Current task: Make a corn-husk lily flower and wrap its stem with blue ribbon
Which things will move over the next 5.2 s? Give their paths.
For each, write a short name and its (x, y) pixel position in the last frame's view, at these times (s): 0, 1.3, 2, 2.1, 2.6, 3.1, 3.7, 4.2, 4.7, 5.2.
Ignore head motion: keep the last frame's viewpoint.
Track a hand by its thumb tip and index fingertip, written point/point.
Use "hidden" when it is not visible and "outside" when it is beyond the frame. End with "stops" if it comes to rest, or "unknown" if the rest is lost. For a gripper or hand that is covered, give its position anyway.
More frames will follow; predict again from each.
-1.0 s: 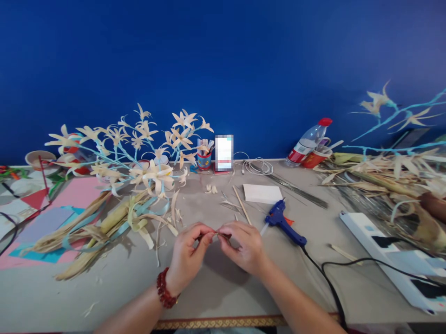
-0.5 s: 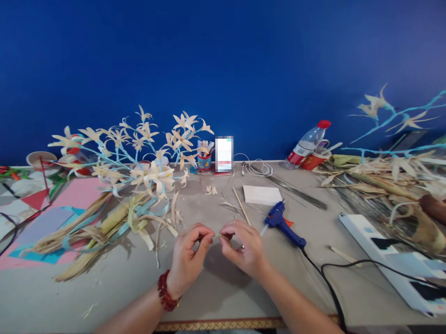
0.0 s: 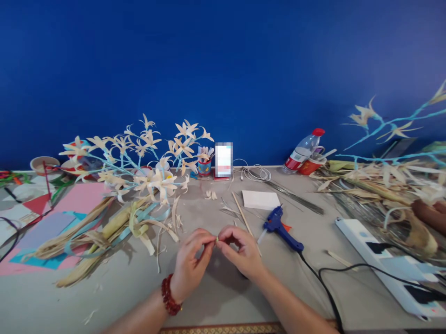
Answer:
small corn-husk flower core: (217, 240) (219, 246) (224, 249) (225, 254) (221, 254) (220, 246) (215, 239) (214, 241) (212, 232) (228, 213)
left hand: (211, 243)/(218, 241) (219, 247)/(219, 252) (218, 259)/(226, 252) (219, 258)/(228, 244) (223, 253)/(222, 258) (223, 246)/(218, 249) (216, 239)/(215, 241) (214, 237)/(213, 236) (212, 230)/(212, 233) (233, 212)/(230, 213)
right hand: (219, 241)/(220, 245) (219, 244)/(221, 246) (229, 244)/(229, 245) (228, 249)/(227, 250) (225, 247)/(227, 249) (226, 214)/(226, 208) (238, 218)/(235, 216) (240, 213)/(233, 205) (235, 211)/(232, 200) (246, 201)/(244, 192)

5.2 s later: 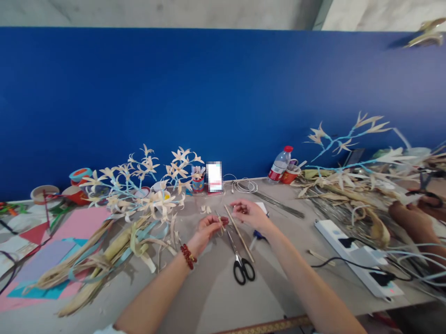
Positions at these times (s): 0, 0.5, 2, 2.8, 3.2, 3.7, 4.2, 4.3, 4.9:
small corn-husk flower core: (220, 224) (219, 222) (211, 245) (212, 247) (212, 248) (211, 246) (211, 250) (211, 250) (216, 261)
thin corn-husk strip: (224, 222) (229, 223) (213, 251) (213, 252) (214, 253) (212, 250) (210, 255) (209, 255) (213, 267)
left hand: (225, 222)/(222, 223) (224, 224)/(221, 224) (204, 236)/(206, 234) (209, 239)/(210, 235) (207, 238)/(211, 237) (208, 239)/(210, 238) (211, 243)/(211, 244) (212, 244)/(211, 245) (217, 254)/(217, 256)
right hand: (235, 212)/(233, 204) (237, 225)/(236, 229) (218, 248)/(215, 256) (218, 249)/(218, 258) (218, 249)/(217, 257) (217, 249)/(214, 258) (216, 250)/(214, 259) (215, 250)/(214, 259) (222, 254)/(215, 248)

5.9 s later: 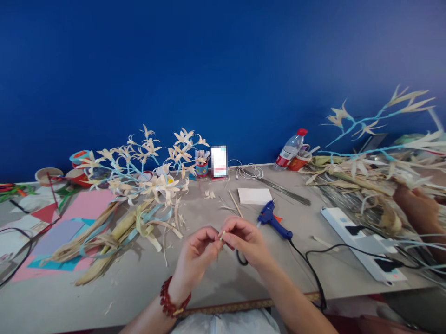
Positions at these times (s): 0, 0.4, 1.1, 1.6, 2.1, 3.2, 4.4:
small corn-husk flower core: (221, 240) (219, 234) (221, 233) (221, 233) (212, 232) (214, 229) (214, 233)
blue hot glue gun: (270, 218) (270, 218) (270, 218) (270, 218) (268, 217) (286, 213) (250, 246)
left hand: (221, 239)/(221, 245) (216, 236)/(219, 235) (216, 235)/(220, 240) (218, 236)/(220, 241) (211, 231)/(212, 235) stops
right hand: (224, 234)/(223, 237) (222, 232)/(223, 236) (220, 230)/(221, 232) (220, 230)/(220, 234) (274, 225)/(275, 214) (277, 219)/(273, 218) (242, 253)/(244, 258)

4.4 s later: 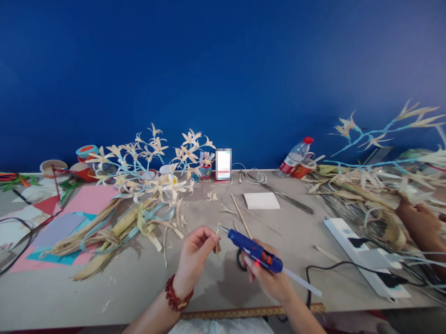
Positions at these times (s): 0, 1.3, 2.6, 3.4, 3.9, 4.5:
small corn-husk flower core: (217, 236) (217, 236) (202, 230) (199, 227) (210, 230) (215, 240)
blue hot glue gun: (255, 252) (256, 256) (269, 216) (268, 221) stops
curved corn-husk petal: hidden hidden hidden (209, 196) (220, 222) (226, 245)
left hand: (217, 234)/(217, 242) (217, 234)/(217, 243) (201, 229)/(201, 236) (198, 227)/(198, 233) (209, 233)/(209, 238) (216, 241)/(214, 247)
right hand: (245, 258)/(246, 264) (244, 261)/(248, 267) (277, 224)/(273, 214) (210, 202)/(208, 203) (221, 223)/(227, 227) (224, 245)/(223, 242)

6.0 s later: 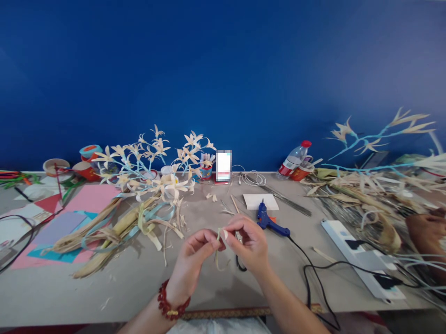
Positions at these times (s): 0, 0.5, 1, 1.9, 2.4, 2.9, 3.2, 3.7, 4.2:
right hand: (225, 232)/(226, 235) (225, 232)/(225, 235) (226, 233)/(225, 233) (225, 234)/(224, 230) (225, 234)/(225, 232) (224, 241)/(224, 240) (219, 240)/(219, 242) (218, 237)/(219, 240) (222, 237)/(224, 243)

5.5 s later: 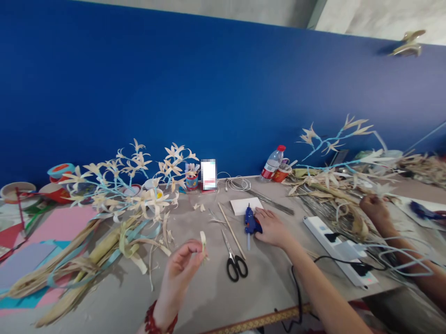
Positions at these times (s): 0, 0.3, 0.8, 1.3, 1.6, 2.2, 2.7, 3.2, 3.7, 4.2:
small corn-husk flower core: (204, 250) (203, 249) (205, 244) (204, 247) (204, 248) (204, 248) (204, 250) (198, 247) (181, 245) (171, 261)
blue hot glue gun: (252, 223) (254, 218) (266, 240) (244, 265) (245, 266) (245, 267) (243, 267) (253, 231) (252, 224) (251, 217)
curved corn-husk petal: (203, 238) (202, 236) (204, 231) (203, 232) (203, 232) (203, 233) (201, 234) (196, 233) (178, 233) (170, 250)
left hand: (202, 252)/(201, 253) (202, 250)/(201, 252) (204, 244)/(203, 247) (204, 246)/(202, 251) (204, 247)/(203, 252) (204, 248)/(203, 253) (204, 248)/(202, 254) (197, 245)/(197, 251) (180, 245)/(181, 250) (171, 264)/(170, 267)
right hand: (258, 232)/(253, 216) (261, 226)/(256, 215) (257, 245)/(251, 243) (238, 276)/(236, 271) (239, 275)/(238, 271) (238, 276)/(240, 274) (239, 275)/(238, 272) (254, 239)/(252, 232) (254, 228)/(254, 220) (202, 205)/(201, 200)

